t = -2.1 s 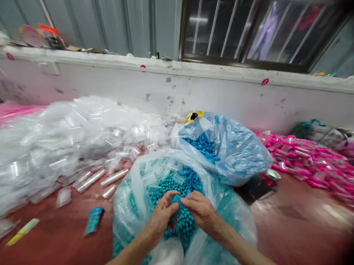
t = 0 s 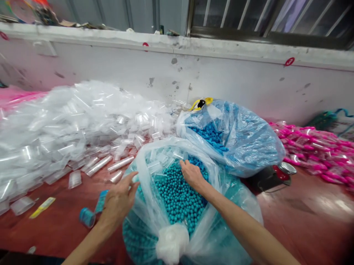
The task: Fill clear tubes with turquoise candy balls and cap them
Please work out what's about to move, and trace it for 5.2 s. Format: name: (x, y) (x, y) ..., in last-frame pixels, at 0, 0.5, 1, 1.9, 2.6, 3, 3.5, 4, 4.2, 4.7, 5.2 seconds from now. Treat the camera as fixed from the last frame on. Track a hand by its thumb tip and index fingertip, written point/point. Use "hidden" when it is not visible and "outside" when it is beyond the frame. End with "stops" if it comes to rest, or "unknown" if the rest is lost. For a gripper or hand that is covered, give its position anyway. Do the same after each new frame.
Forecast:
clear candy tube: (87, 218) (60, 239) stops
clear candy tube: (179, 156) (176, 203) (183, 184) (178, 192) (181, 190) (185, 191) (185, 195) (184, 197) (183, 197) (185, 199) (148, 187)
blue tube cap: hidden hidden hidden hidden (187, 181) (189, 182) (188, 185) (187, 187) (185, 185) (185, 187) (151, 182)
left hand: (138, 181)/(138, 172) (178, 191)/(176, 197) (194, 183)/(190, 184) (189, 185)/(185, 186) (187, 183)/(187, 182) (188, 186)/(189, 183) (191, 189)/(188, 179) (190, 191)/(188, 184) (188, 189)/(184, 179) (191, 189)/(189, 185) (153, 186)/(154, 177)
right hand: (184, 169)/(180, 163) (181, 205)/(186, 216) (194, 173)/(192, 168) (199, 184)/(197, 187) (193, 187)/(187, 178) (194, 184)/(189, 180) (195, 188)/(187, 188) (195, 184)/(190, 171) (187, 193)/(182, 177) (179, 212)/(182, 182) (173, 208)/(170, 181)

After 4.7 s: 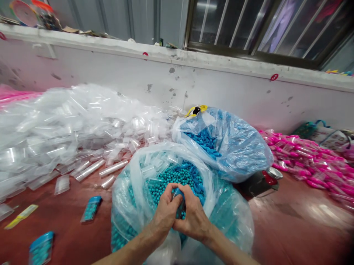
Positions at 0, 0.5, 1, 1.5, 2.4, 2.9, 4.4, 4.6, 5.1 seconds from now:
clear candy tube: (179, 204) (141, 192) (96, 206) stops
blue tube cap: (178, 192) (145, 187) (101, 197) stops
clear candy tube: hidden hidden (158, 184) (171, 188) (171, 186) (168, 192) (173, 201) (173, 199) (170, 204)
left hand: (184, 194)/(183, 190) (146, 191)/(147, 182) (144, 189)/(152, 179) (178, 185)/(176, 183) (175, 190)/(171, 188) (172, 190)/(172, 192) (181, 195)/(179, 186) (178, 193)/(175, 182) (176, 199)/(176, 190)
right hand: (172, 218)/(175, 187) (166, 214)/(164, 187) (161, 188)/(158, 186) (188, 193)/(183, 189) (181, 190)/(175, 187) (184, 185)/(182, 188) (183, 190)/(176, 187) (182, 191)/(174, 187) (183, 201)/(179, 191)

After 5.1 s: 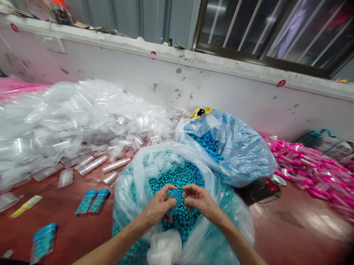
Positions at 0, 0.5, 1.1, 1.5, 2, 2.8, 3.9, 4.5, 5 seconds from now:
clear candy tube: (172, 204) (173, 199) (176, 201) (176, 203) (174, 207) (163, 209) (111, 189) stops
blue tube cap: (175, 194) (176, 188) (175, 188) (176, 191) (173, 195) (161, 196) (111, 182) stops
clear candy tube: hidden hidden hidden hidden hidden hidden (172, 188) (183, 190) (177, 191)
left hand: (178, 199)/(178, 190) (178, 193)/(178, 181) (180, 191)/(179, 188) (180, 194)/(181, 190) (178, 195)/(176, 195) (167, 197)/(166, 195) (173, 186)/(176, 181) (192, 186)/(190, 187) (182, 188)/(182, 187)
right hand: (185, 202)/(182, 191) (171, 209)/(173, 182) (168, 212)/(173, 184) (171, 217)/(173, 186) (167, 219)/(170, 189) (157, 224)/(162, 191) (171, 189)/(169, 188) (200, 190)/(195, 183) (190, 211)/(187, 213)

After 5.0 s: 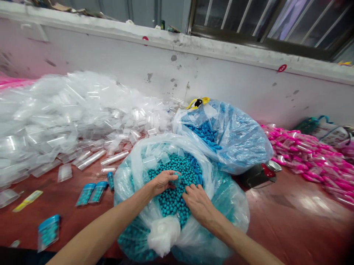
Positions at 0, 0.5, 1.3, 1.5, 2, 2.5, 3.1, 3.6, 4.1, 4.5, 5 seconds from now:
clear candy tube: (175, 180) (183, 180) (171, 185) (174, 186) (173, 189) (173, 192) (173, 197) (169, 195) (170, 195) (171, 191) (174, 191)
blue tube cap: hidden (189, 192) (187, 185) (181, 179) (177, 180) (176, 183) (176, 188) (173, 186) (174, 187) (173, 181) (174, 181)
left hand: (181, 177)/(181, 176) (193, 173)/(190, 176) (179, 184)/(178, 181) (180, 187)/(179, 183) (181, 185)/(180, 177) (179, 186)/(178, 176) (178, 190)/(177, 183) (173, 190)/(174, 179) (173, 190)/(175, 181) (176, 184)/(173, 172) (176, 190)/(174, 173)
right hand: (189, 198)/(186, 200) (190, 197)/(189, 197) (190, 183)/(184, 180) (188, 180)/(182, 178) (182, 180)/(181, 184) (183, 186)/(178, 189) (182, 194)/(178, 199) (181, 195)/(175, 183) (185, 181)/(184, 174) (167, 209)/(174, 173) (170, 203)/(174, 173)

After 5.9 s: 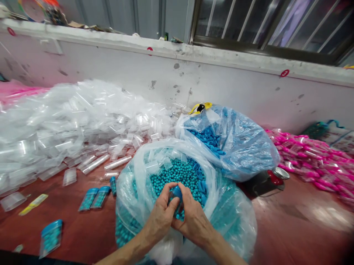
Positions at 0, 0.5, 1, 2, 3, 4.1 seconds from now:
clear candy tube: (178, 202) (176, 204) (107, 188) (103, 203) stops
blue tube cap: (177, 191) (175, 192) (112, 181) (106, 194) stops
clear candy tube: hidden hidden hidden (174, 177) (183, 185) (177, 194)
left hand: (178, 196)/(179, 187) (178, 194)/(180, 189) (112, 183)/(110, 171) (174, 175)/(174, 174) (186, 178)/(184, 180) (182, 189)/(180, 188)
right hand: (170, 217)/(176, 185) (167, 212)/(175, 183) (159, 179)/(153, 175) (175, 184)/(170, 172) (199, 192)/(195, 186) (192, 190)/(185, 185)

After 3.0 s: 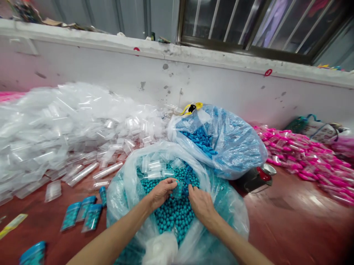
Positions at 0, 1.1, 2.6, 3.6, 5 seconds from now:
clear candy tube: (176, 189) (170, 200) (169, 204) (170, 204) (96, 184)
blue tube cap: hidden (178, 193) (172, 195) (173, 194) (92, 181)
left hand: (179, 183)/(178, 184) (175, 195)/(174, 194) (175, 195)/(175, 189) (175, 197)/(174, 190) (104, 189)/(106, 177)
right hand: (193, 195)/(190, 189) (186, 194)/(179, 189) (180, 202)/(175, 206) (180, 190)/(176, 181) (158, 194)/(152, 186)

